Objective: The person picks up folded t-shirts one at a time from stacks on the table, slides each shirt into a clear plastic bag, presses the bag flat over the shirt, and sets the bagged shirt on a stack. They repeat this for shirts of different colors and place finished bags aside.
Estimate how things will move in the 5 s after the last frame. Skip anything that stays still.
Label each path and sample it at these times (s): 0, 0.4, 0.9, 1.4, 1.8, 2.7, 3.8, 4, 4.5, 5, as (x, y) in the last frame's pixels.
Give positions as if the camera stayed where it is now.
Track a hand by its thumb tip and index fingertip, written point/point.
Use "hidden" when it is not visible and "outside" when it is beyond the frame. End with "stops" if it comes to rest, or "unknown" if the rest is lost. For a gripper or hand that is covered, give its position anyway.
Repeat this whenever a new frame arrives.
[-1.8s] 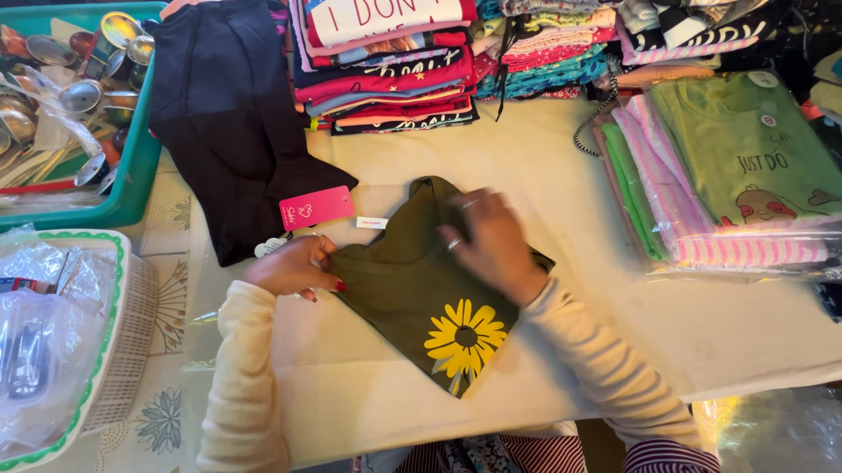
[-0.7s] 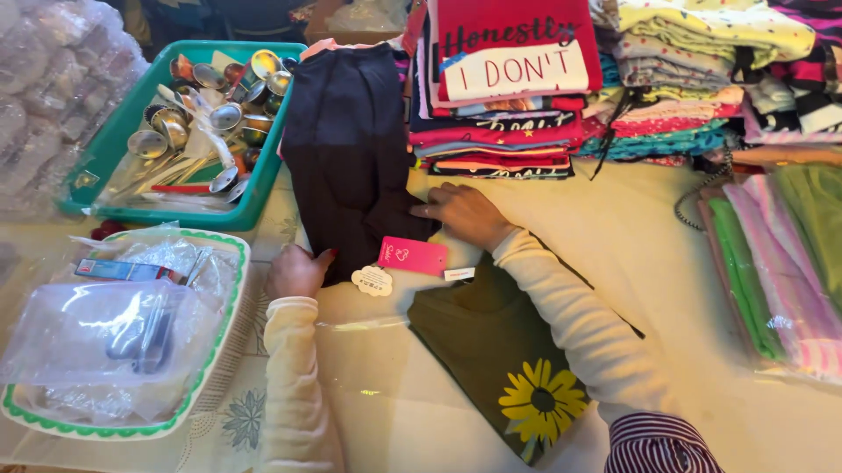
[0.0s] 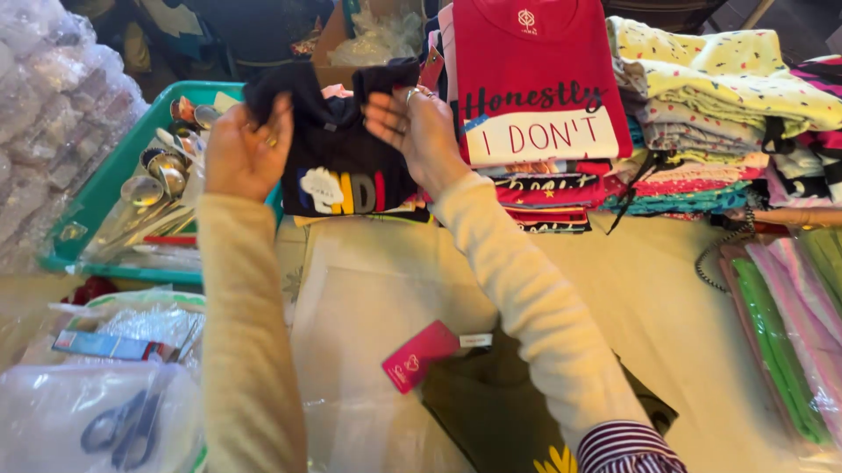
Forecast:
olive green sunflower t-shirt: (526, 414) (526, 414) (506, 373) (501, 336) (515, 350) (524, 342) (527, 347) (520, 342) (519, 344) (525, 337)
black FENDI t-shirt: (335, 142) (369, 135) (347, 136) stops
left hand: (248, 100)/(265, 88) (314, 107)/(321, 102) (428, 319)/(401, 303) (425, 306)/(410, 287) (457, 288)/(448, 282) (432, 347)/(441, 323) (499, 308)/(502, 296) (518, 343)/(520, 340) (472, 363)/(433, 324) (520, 351)/(510, 297)
right hand: (403, 92)/(393, 91) (385, 158)/(377, 122) (557, 316)/(575, 291) (579, 342)/(593, 334) (571, 298)/(577, 268) (591, 342)/(586, 297) (582, 340)/(580, 307) (582, 340)/(581, 307) (580, 346)/(592, 304) (576, 372)/(564, 327)

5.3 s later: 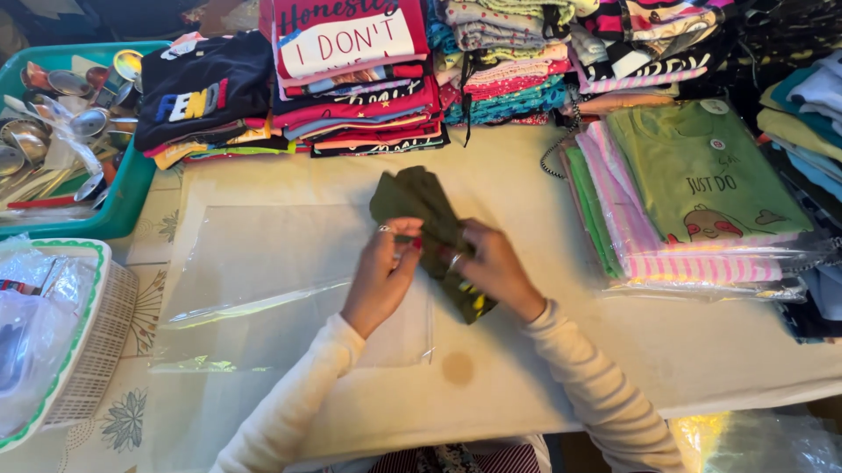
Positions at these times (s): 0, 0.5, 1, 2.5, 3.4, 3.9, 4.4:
olive green sunflower t-shirt: (432, 239) (500, 188) (433, 262) (372, 260) (411, 255) (431, 251) (432, 258)
plain clear plastic bag: (300, 286) (329, 249) (314, 236) (334, 241) (421, 268) (452, 275) (451, 283)
left hand: (415, 251)/(411, 222) (417, 271)/(422, 243) (344, 223)/(380, 210) (478, 313)/(504, 315) (517, 367)/(536, 319) (311, 226)/(287, 227) (338, 250)/(327, 229)
right hand: (446, 259)/(459, 248) (511, 202)/(517, 197) (475, 278)/(463, 264) (422, 315)/(402, 295) (465, 249)/(457, 218) (460, 253)/(455, 232) (394, 300)/(371, 266)

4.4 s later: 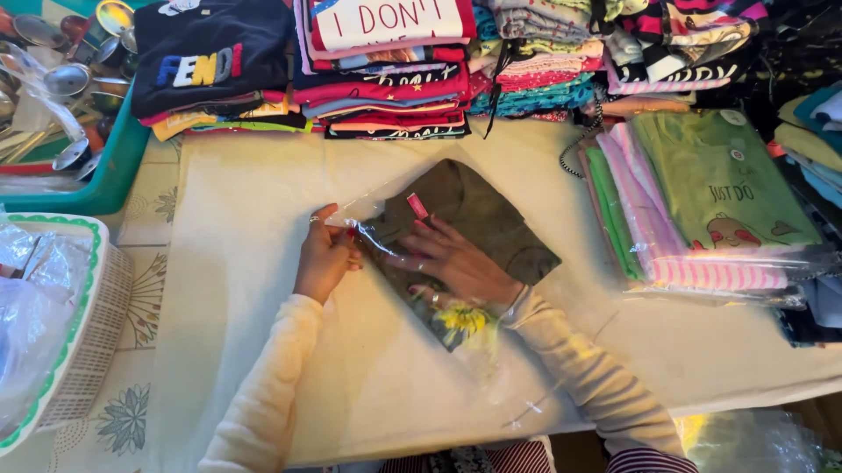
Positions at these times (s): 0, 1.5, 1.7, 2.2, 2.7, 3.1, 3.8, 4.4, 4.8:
olive green sunflower t-shirt: (458, 250) (452, 237) (449, 237) (448, 237) (444, 238) (439, 236) (421, 238) stops
plain clear plastic bag: (474, 276) (481, 264) (481, 263) (473, 261) (474, 259) (466, 261) (446, 270) (436, 278) (439, 277)
left hand: (350, 232)/(337, 208) (346, 216)/(336, 205) (345, 214)/(330, 203) (340, 216)/(313, 196) (343, 224)/(313, 191) (333, 219)/(309, 182) (355, 234)/(308, 199) (336, 241)/(282, 200) (398, 336)/(352, 299)
right hand: (414, 290)/(393, 253) (404, 261)/(362, 234) (400, 252)/(375, 220) (397, 250)/(369, 219) (374, 267)/(352, 239) (418, 207)/(430, 155) (431, 263)/(427, 208) (589, 390)/(568, 350) (532, 273)/(522, 239)

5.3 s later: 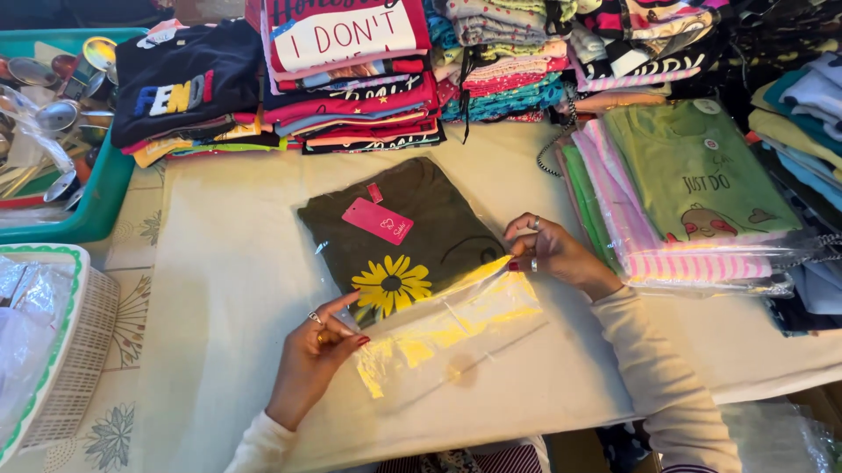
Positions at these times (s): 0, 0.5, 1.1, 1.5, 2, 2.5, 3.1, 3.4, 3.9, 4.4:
olive green sunflower t-shirt: (401, 242) (391, 226) (415, 229) (429, 262) (437, 271) (674, 129) (662, 190) (661, 188) (648, 197) (654, 193)
plain clear plastic bag: (421, 276) (399, 240) (415, 233) (427, 264) (435, 273) (670, 130) (659, 191) (659, 189) (646, 198) (653, 195)
left hand: (363, 339)/(352, 293) (316, 265)/(320, 239) (357, 327)/(364, 302) (401, 381)/(399, 370) (428, 309)/(431, 299) (670, 192)/(671, 162) (633, 232)/(602, 192) (590, 210)/(586, 223) (591, 228)/(575, 209) (659, 202)/(598, 186)
right hand: (516, 268)/(506, 237) (512, 235)/(517, 202) (537, 258)/(507, 232) (481, 321)/(451, 289) (502, 328)/(471, 290) (796, 209)/(793, 161) (743, 188)/(755, 147) (698, 177)/(734, 132) (694, 182)/(719, 140) (698, 184)/(719, 140)

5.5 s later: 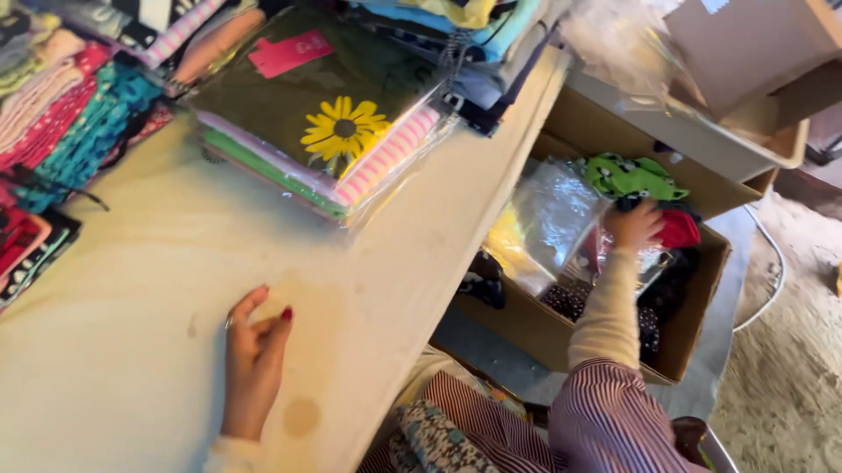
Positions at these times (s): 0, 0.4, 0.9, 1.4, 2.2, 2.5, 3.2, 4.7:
clear plastic bag with round stickers: (616, 256) (602, 256) (231, 447) outside (171, 471) (55, 445) outside outside
left hand: (288, 318)/(269, 296) (270, 335)/(257, 312) outside/(129, 362) (32, 455)/(36, 429) outside/(116, 465) outside outside (185, 373)/(188, 336)
right hand: (613, 204)/(658, 197) (617, 251)/(624, 249) (243, 413)/(190, 395) (148, 357)/(124, 292) (183, 279)/(187, 277) (191, 292)/(192, 293) (201, 336)/(182, 343) outside

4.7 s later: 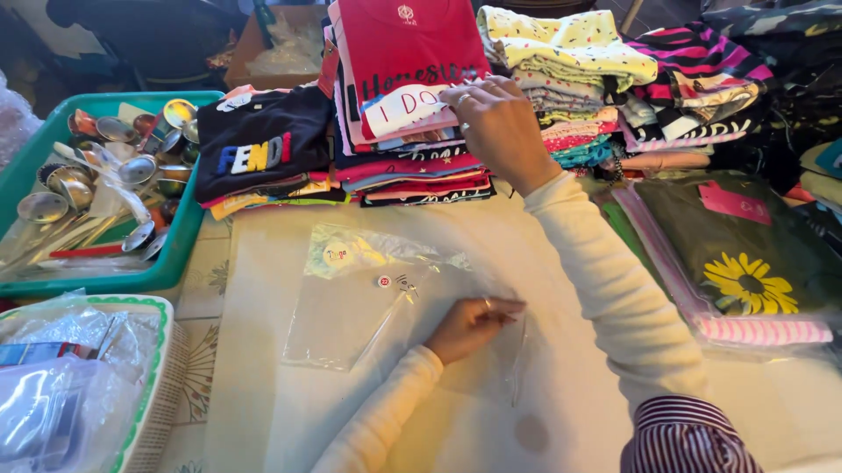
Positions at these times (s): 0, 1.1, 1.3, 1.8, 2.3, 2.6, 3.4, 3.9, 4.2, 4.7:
clear plastic bag with round stickers: (401, 309) (370, 319) (370, 319) (370, 319) (389, 319) (385, 310) (382, 286) (405, 268) (406, 267) (426, 259)
red "Honestly I don't" t-shirt: (410, 68) (442, 308) (455, 299) (464, 276) (533, 259) (540, 256) (516, 256) (486, 326) (459, 315) (422, 301)
left hand: (498, 326)/(521, 309) (364, 253)/(405, 232) (375, 244)/(413, 257) (455, 289)/(446, 265) (518, 340)/(481, 276) (477, 308)/(482, 288) (434, 268)/(457, 253) (464, 287)/(489, 275) (501, 314)/(520, 296) (490, 325)/(520, 302)
right hand: (466, 117)/(444, 96) (488, 276)/(475, 268) (486, 273)/(486, 254) (481, 290)/(481, 271) (543, 252)/(548, 251) (548, 248)/(545, 246) (542, 272)/(531, 247) (494, 320)/(463, 296) (472, 332)/(460, 317) (447, 324)/(442, 286)

